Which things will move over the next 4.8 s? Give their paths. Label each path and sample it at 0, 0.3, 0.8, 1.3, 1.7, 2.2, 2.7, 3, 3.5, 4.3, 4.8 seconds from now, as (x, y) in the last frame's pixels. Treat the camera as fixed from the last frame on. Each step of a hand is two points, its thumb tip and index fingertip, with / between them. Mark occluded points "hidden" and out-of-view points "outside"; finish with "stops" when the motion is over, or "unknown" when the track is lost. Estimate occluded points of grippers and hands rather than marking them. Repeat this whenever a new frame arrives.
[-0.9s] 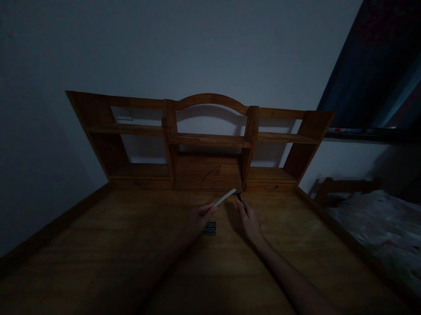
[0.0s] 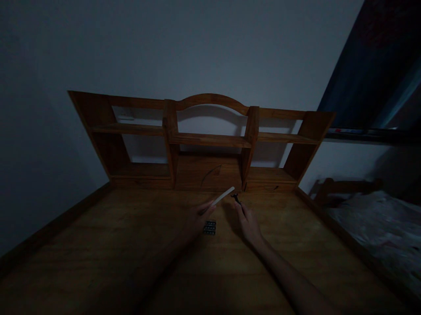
left hand: (214, 207)/(216, 201) (216, 209)/(218, 203) (216, 209)/(219, 204) (216, 209)/(219, 203) (216, 209)/(219, 204) (217, 210)/(220, 204) (217, 209)/(221, 207) stops

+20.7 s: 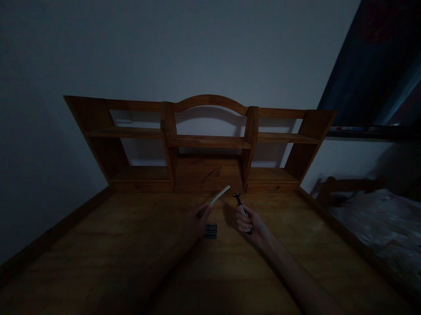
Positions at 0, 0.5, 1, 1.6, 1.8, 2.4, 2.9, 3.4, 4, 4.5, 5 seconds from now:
white toothbrush: (214, 200) (217, 202) (216, 202) (221, 205) (217, 202) (222, 206) (221, 207) (222, 208) (222, 207) (221, 206) (218, 203)

